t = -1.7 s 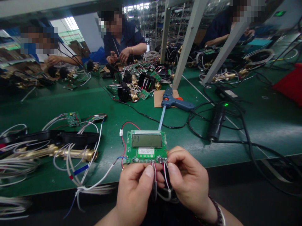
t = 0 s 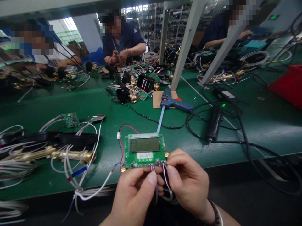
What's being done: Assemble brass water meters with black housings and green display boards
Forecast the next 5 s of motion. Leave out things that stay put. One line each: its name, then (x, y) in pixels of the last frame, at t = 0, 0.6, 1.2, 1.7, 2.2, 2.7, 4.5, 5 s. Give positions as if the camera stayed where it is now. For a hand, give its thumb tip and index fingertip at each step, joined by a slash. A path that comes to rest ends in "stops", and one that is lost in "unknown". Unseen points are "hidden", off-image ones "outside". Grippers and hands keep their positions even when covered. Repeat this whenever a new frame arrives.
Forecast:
brass water meter with black housing and green display board: (149, 174) (150, 176) (152, 180) (152, 182) (149, 177) (147, 177) (144, 186) (148, 172)
left hand: (154, 171)/(162, 171) (153, 176)/(157, 176) (151, 177)/(159, 180) (146, 175)/(151, 190) (158, 174)/(159, 174) (157, 170)/(160, 174) (119, 225)/(130, 183) unknown
right hand: (167, 165)/(167, 172) (172, 167)/(167, 165) (169, 166)/(169, 183) (166, 169)/(168, 187) (168, 170)/(159, 178) (162, 177)/(145, 165) (157, 156)/(150, 147) (159, 157)/(153, 147)

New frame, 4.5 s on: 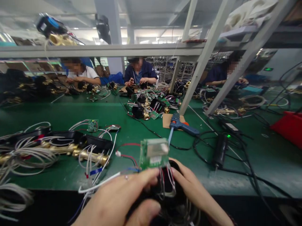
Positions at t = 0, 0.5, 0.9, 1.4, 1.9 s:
brass water meter with black housing and green display board: (160, 187) (159, 183) (159, 185) (159, 182) (161, 181)
right hand: (169, 167)/(162, 160) (171, 169)/(164, 160) (170, 170)/(163, 162) (170, 174)/(163, 164) (171, 176)/(164, 165)

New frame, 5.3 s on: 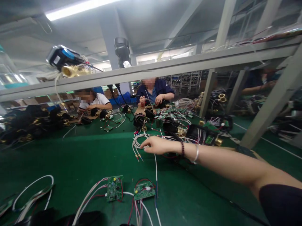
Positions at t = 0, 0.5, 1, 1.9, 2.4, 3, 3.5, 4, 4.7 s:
brass water meter with black housing and green display board: (173, 131) (177, 144) (291, 124) hidden hidden hidden hidden hidden hidden
right hand: (144, 146)/(141, 144) (172, 133)/(173, 132) outside/(291, 97) unknown

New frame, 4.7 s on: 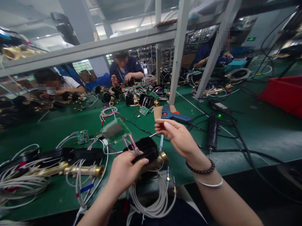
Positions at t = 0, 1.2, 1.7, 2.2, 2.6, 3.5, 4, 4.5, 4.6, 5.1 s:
brass water meter with black housing and green display board: (144, 156) hidden (242, 153) (174, 179) (150, 167) (151, 163) stops
left hand: (145, 158)/(144, 155) (164, 214)/(162, 168) (155, 163)/(156, 166) (137, 141)/(144, 136) (137, 141)/(143, 137) (134, 190)/(130, 166) (151, 184)/(141, 157) (151, 181)/(141, 157) (150, 182)/(141, 157) (151, 183)/(140, 155)

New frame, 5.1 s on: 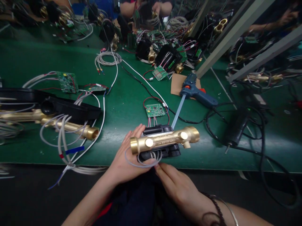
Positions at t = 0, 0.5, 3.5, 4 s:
small black plastic clamp strip: hidden hidden (271, 152) (156, 155)
right hand: (166, 177)/(154, 169) (172, 168)/(160, 165) (274, 160)/(257, 132) (166, 164)/(158, 163)

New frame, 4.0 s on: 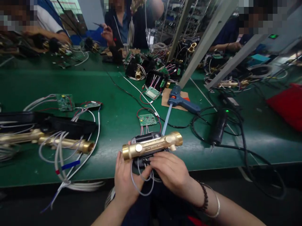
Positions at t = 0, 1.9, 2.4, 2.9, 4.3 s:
small black plastic clamp strip: (147, 161) hidden hidden (155, 158) hidden
right hand: (157, 168)/(150, 168) (235, 110)/(233, 107) (247, 108)/(243, 109) (170, 164)/(163, 168) unknown

